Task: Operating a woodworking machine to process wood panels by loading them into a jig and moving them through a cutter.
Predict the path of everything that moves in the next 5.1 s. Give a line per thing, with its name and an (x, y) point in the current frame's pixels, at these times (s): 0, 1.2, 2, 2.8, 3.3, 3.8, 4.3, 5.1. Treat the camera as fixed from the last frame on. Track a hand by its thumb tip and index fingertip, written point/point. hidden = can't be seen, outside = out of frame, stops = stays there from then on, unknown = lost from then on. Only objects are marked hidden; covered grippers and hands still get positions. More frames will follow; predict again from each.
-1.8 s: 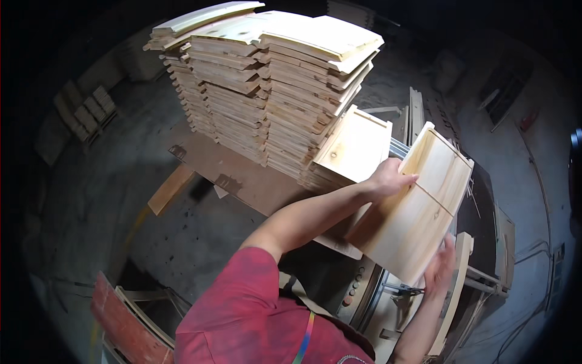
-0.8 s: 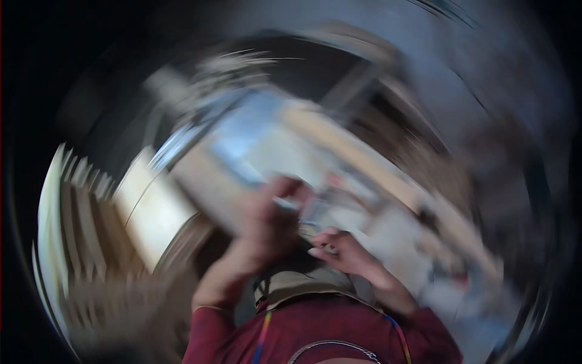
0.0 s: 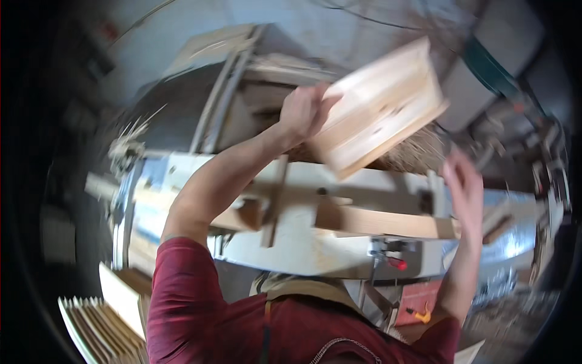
grooved pine panel: (377, 107) (240, 192) (230, 181) (230, 181) (230, 181) (230, 181) (230, 181) (253, 183)
grooved pine panel: hidden hidden outside (336, 197) (361, 151) (389, 186) (378, 189) (392, 200)
red-handled toggle clamp with wooden bar: (223, 232) (229, 211) (217, 193) (213, 221) (213, 221) hidden hidden (233, 214)
red-handled toggle clamp with wooden bar: (387, 248) (387, 248) (387, 248) (387, 248) (386, 234) (384, 234) (376, 215) (413, 236)
left hand: (343, 97)/(331, 96) (218, 262)/(208, 256) (225, 227)/(210, 218) (281, 151)/(291, 125) (344, 131)/(341, 127) (380, 178)/(373, 172) (389, 139)/(382, 142) (251, 254)/(261, 260)
right hand: (449, 169)/(451, 166) (249, 165)/(250, 160) outside (361, 329)/(379, 332) (391, 257)/(398, 260) (389, 285)/(396, 284) (368, 262)/(387, 258) (456, 220)/(462, 235)

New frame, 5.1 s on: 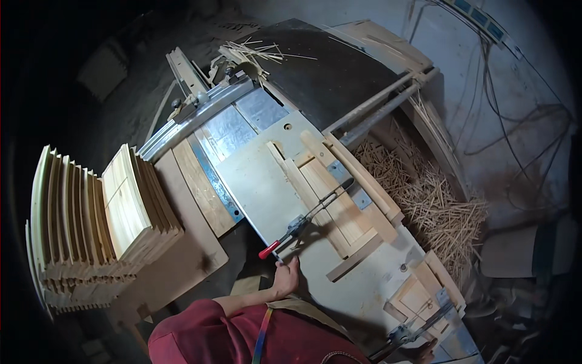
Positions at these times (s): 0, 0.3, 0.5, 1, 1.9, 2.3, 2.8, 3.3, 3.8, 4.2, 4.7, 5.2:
grooved pine panel: (344, 196) (344, 194) (342, 187) (337, 187) (409, 286) (404, 281) (408, 282) (409, 283) (411, 284) (412, 284) (361, 218) (343, 198)
grooved pine panel: (426, 298) (423, 294) (417, 286) (412, 276) (436, 310) (428, 301) (430, 301) (453, 315) (449, 312) (418, 295) (416, 285) (417, 290)
metal sliding saw table with jig board: (382, 282) (383, 280) (384, 277) (390, 275) (419, 324) (411, 311) (408, 308) (422, 320) (428, 319) (405, 317) (393, 297) (374, 276)
red-handled toggle clamp with wooden bar: (314, 211) (315, 211) (311, 203) (304, 204) (409, 334) (403, 328) hidden hidden hidden (409, 319) (304, 199) (312, 199)
red-handled toggle clamp with wooden bar: (414, 332) (417, 326) (408, 318) (396, 297) (414, 328) (407, 324) (412, 330) (441, 333) (438, 327) (406, 316) (399, 308) (405, 318)
left hand: (301, 258)/(299, 265) (301, 255)/(292, 260) (300, 248)/(288, 254) (317, 306)/(315, 301) (379, 330)/(362, 329) (369, 318)/(351, 315) (343, 309)/(325, 307) (357, 308)/(348, 307) (364, 300)/(353, 298) (369, 321)/(358, 321) (306, 259)/(291, 258) (299, 224)/(287, 229)
right hand: (440, 341)/(431, 352) (439, 337)/(433, 343) (430, 328)/(427, 333) (420, 329)/(421, 334) outside outside/(438, 357) (442, 362)/(436, 355) outside outside outside (412, 343)/(412, 339) (384, 334)/(391, 329)

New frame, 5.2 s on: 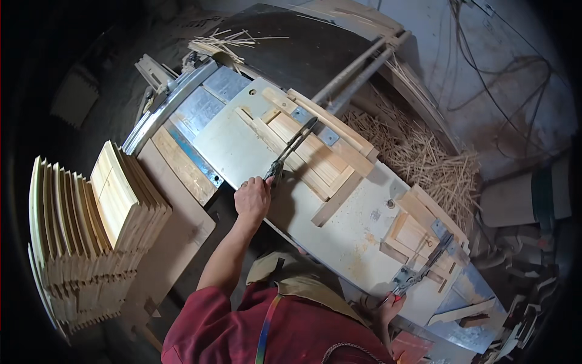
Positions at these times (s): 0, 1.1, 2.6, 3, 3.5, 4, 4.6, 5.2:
grooved pine panel: (318, 147) (293, 117) (130, 195) (108, 194) stops
grooved pine panel: (424, 235) (412, 222) hidden hidden (435, 225) (495, 87) (309, 137) (312, 142)
red-handled toggle clamp with wooden bar: (286, 155) (252, 158) hidden (278, 167) (278, 167) (278, 167) (261, 166) (284, 157)
left hand: (275, 180)/(264, 188) (230, 168)/(247, 166) (133, 230)/(142, 236) (204, 150)/(199, 135) (439, 216)/(445, 198) (460, 79)/(445, 76) (258, 185)/(251, 179) (280, 202)/(262, 203)
right hand: (399, 294)/(406, 288) (453, 198)/(470, 177) (135, 157)/(139, 144) (255, 250)/(254, 237) (385, 354)/(399, 344) (514, 103)/(513, 103) (322, 114)/(330, 113) (358, 128)/(361, 112)

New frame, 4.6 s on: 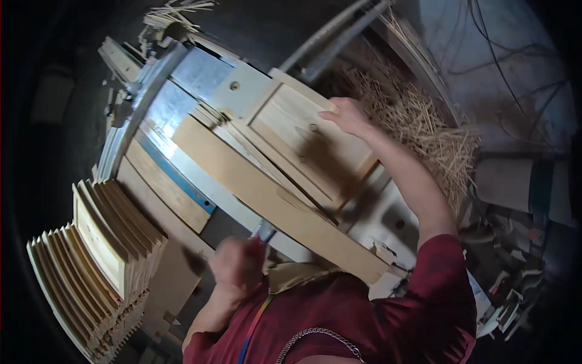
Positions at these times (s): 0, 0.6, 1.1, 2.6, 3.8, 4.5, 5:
grooved pine panel: (309, 141) (317, 161) (326, 171) (326, 171) (316, 156) (321, 148) (313, 137)
grooved pine panel: hidden hidden outside (429, 199) (436, 256) (425, 255) (416, 239)
red-handled toggle clamp with wooden bar: (264, 223) (282, 178) (284, 151) hidden (295, 207) (291, 173) (276, 164)
red-handled toggle clamp with wooden bar: (402, 284) (402, 284) (402, 284) (408, 278) (400, 266) (414, 282) (411, 260)
left hand: (264, 244)/(256, 244) (283, 231)/(263, 228) (268, 194)/(264, 178) (446, 206)/(450, 192) (314, 252)/(305, 258) (280, 230)/(284, 228) (275, 219)/(266, 216)
right hand: (325, 115)/(334, 110) (374, 147)/(376, 121) outside (411, 317)/(411, 318) (435, 292)/(429, 298) (444, 280)/(437, 290) (436, 269)/(431, 275)

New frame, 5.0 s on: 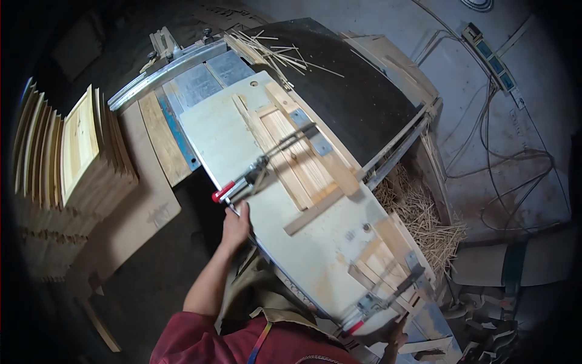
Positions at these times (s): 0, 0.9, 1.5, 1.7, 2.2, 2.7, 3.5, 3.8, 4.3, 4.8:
grooved pine panel: (305, 150) (420, 289) (443, 318) (453, 324) (452, 340) (456, 335) (357, 208) (340, 195) (317, 155) (316, 138)
grooved pine panel: (391, 266) (424, 304) (421, 293) (432, 308) (432, 314) (431, 309) (354, 217) (395, 265) (407, 275) (415, 268)
metal sliding saw table with jig board: (355, 264) (407, 330) (401, 325) (406, 325) (406, 328) (406, 328) (358, 282) (380, 291) (357, 259) (339, 262)
red-handled toggle clamp with wooden bar: (266, 162) (444, 356) (440, 357) outside outside (451, 361) (274, 189) (293, 215) (275, 148) (255, 129)
red-handled toggle clamp with wooden bar: (382, 302) (371, 306) (376, 307) (389, 317) (394, 329) (398, 322) (319, 236) (354, 285) (383, 310) (382, 281)
left hand: (247, 204)/(239, 205) (347, 321)/(336, 317) (373, 343)/(355, 344) (374, 341)/(355, 342) (374, 342)/(354, 342) (373, 342)/(355, 341) (358, 358)/(346, 359) (267, 243)/(238, 229) (253, 173)/(240, 176) (231, 162)/(227, 146)
right hand: (410, 318)/(404, 329) outside outside outside outside outside outside (407, 342)/(410, 332) (364, 325)/(372, 320) (352, 323)/(363, 325)

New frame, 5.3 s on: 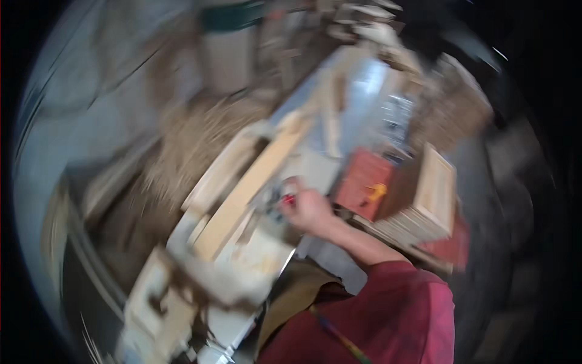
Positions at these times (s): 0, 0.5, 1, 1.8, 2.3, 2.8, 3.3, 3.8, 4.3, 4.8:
grooved pine panel: (155, 296) (155, 296) (117, 282) outside outside hidden hidden hidden hidden hidden
grooved pine panel: (232, 173) (232, 173) (232, 173) (232, 173) (232, 173) (232, 173) (228, 167) (84, 245) (166, 303) (172, 300)
red-handled toggle clamp with wooden bar: (186, 346) (188, 346) (188, 346) (188, 346) (188, 346) (188, 346) (188, 346) (188, 346) (195, 351) (191, 323)
red-handled toggle clamp with wooden bar: (273, 196) hidden hidden hidden hidden (279, 206) stops
left hand: (175, 350)/(186, 340) outside/(213, 363) outside unknown
right hand: (286, 205)/(296, 183) (150, 267)/(142, 243) (91, 240)/(89, 230) outside outside (289, 309)/(280, 305) (336, 158)/(336, 151) (85, 201)/(83, 189) (156, 283)/(151, 280) (161, 276)/(155, 275)

